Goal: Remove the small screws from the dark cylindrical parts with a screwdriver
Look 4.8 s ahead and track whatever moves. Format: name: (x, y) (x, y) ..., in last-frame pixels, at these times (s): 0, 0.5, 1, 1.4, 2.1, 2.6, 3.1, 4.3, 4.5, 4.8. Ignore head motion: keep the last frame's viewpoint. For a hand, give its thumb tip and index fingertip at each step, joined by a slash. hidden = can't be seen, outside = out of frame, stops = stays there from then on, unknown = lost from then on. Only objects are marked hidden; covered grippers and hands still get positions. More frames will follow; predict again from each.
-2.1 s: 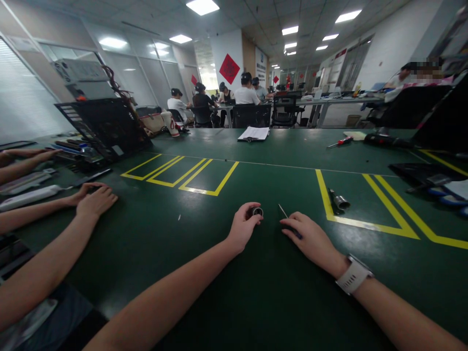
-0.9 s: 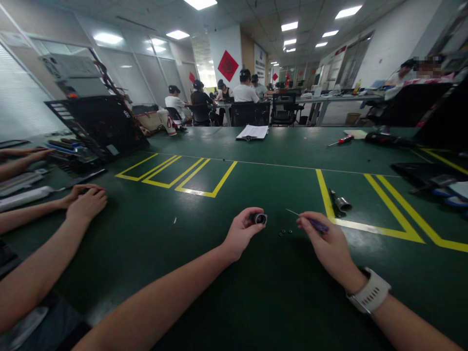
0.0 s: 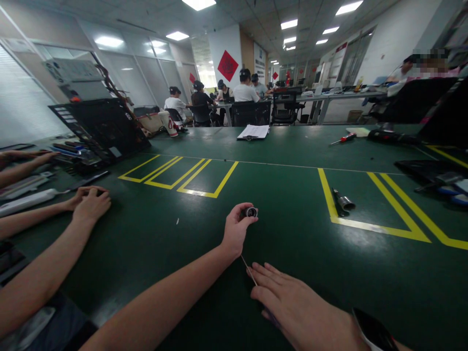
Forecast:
dark cylindrical part with metal rim: (251, 213) (255, 216) (262, 226) (270, 237) (271, 240) (271, 239) (264, 236) (267, 255) stops
purple-handled screwdriver: (259, 291) (260, 295) (303, 270) (301, 272) (306, 268) (298, 263) (300, 295) (300, 309) stops
left hand: (256, 218)/(252, 206) (260, 222)/(258, 209) (266, 233)/(266, 219) (274, 247)/(277, 230) (275, 249)/(278, 233) (275, 248)/(278, 232) (267, 243)/(268, 228) (269, 257)/(276, 245) stops
right hand: (270, 314)/(248, 298) (268, 323)/(250, 309) (297, 253)/(297, 273) (297, 258)/(293, 274) (302, 254)/(298, 271) (287, 250)/(293, 271) (292, 289)/(291, 302) (299, 316)/(287, 308) (298, 315)/(287, 309) (296, 314)/(284, 311)

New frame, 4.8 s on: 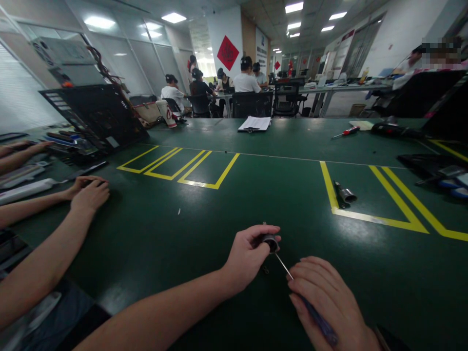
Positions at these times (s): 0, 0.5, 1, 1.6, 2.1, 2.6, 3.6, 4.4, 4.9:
purple-handled screwdriver: (301, 292) (305, 279) (307, 298) (308, 284) (305, 289) (301, 279) (309, 283) (306, 288) (303, 291)
left hand: (271, 246)/(281, 231) (270, 247)/(278, 230) (271, 246)/(278, 229) (274, 248)/(280, 232) (274, 245)/(282, 236) (268, 243)/(270, 225) (272, 247)/(273, 233) (273, 247)/(278, 242) (273, 246)/(279, 240)
right hand: (299, 297)/(288, 294) (300, 270)/(297, 288) (299, 293)/(297, 307) (304, 290)/(295, 285) (303, 292)/(293, 289) (297, 276)/(294, 291) (308, 293)/(297, 284) (303, 294)/(294, 289) (300, 291)/(289, 288)

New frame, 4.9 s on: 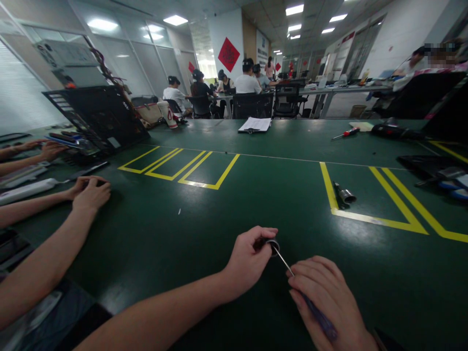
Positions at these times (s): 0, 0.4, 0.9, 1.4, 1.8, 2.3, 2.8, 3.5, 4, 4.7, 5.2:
dark cylindrical part with metal rim: (271, 248) (269, 245) (268, 245) (268, 246) (269, 229) (268, 203) (269, 214) (263, 209) stops
purple-handled screwdriver: (301, 290) (301, 281) (298, 287) (300, 288) (316, 253) (298, 216) (296, 232) (289, 226) stops
left hand: (273, 246)/(278, 239) (271, 243)/(275, 237) (269, 241)/(273, 237) (271, 243)/(275, 238) (269, 239)/(275, 218) (273, 212)/(271, 200) (275, 214)/(271, 214) (272, 209)/(267, 210) (275, 211)/(267, 211) (275, 212)/(267, 213) (271, 210)/(267, 211)
right hand: (298, 290)/(287, 287) (297, 289)/(288, 282) (296, 291)/(285, 287) (297, 291)/(286, 285) (311, 258)/(303, 252) (306, 211)/(300, 212) (289, 230)/(283, 232) (288, 225)/(281, 225) (293, 220)/(284, 222) (293, 220)/(285, 222) (289, 223)/(281, 225)

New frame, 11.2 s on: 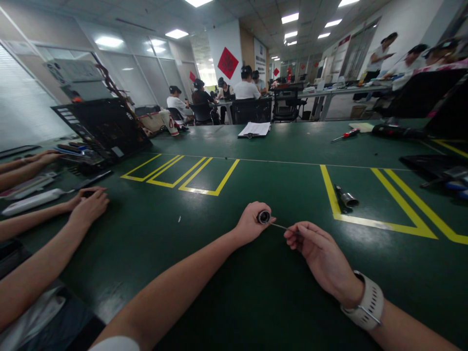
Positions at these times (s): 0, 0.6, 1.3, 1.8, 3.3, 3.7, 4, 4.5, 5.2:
purple-handled screwdriver: (295, 231) (294, 232) (296, 230) (299, 237) (302, 237) (305, 232) (299, 233) (294, 243) (291, 242)
left hand: (275, 220)/(268, 220) (275, 222)/(269, 221) (275, 222)/(270, 223) (277, 227)/(271, 224) (277, 230)/(274, 227) (275, 227)/(271, 224) (274, 221)/(269, 220) (270, 223)/(270, 225) (270, 219)/(268, 221)
right hand: (298, 225)/(293, 230) (295, 227)/(288, 231) (298, 224)/(294, 229) (294, 228)/(292, 238) (299, 228)/(297, 239) (313, 225)/(311, 232) (304, 229)/(299, 235) (285, 242)/(283, 250) (285, 239)/(281, 245)

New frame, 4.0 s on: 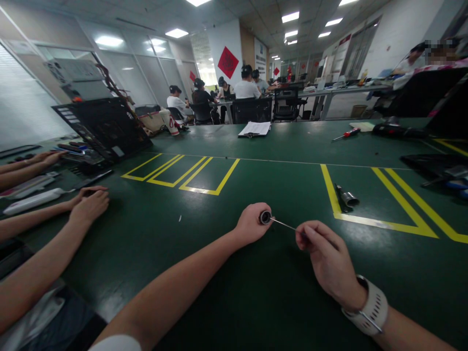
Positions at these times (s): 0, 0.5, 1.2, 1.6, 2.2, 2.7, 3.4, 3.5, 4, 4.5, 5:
purple-handled screwdriver: (300, 232) (295, 242) (292, 241) (293, 233) (293, 233) (291, 235) (293, 231) (291, 234) (295, 231) stops
right hand: (305, 228)/(299, 234) (286, 241)/(283, 249) (286, 238)/(281, 244) (293, 228)/(286, 233) (293, 229)/(289, 236) (290, 231)/(285, 238) (293, 228)/(288, 234) (291, 229)/(286, 236) (297, 226)/(291, 232) stops

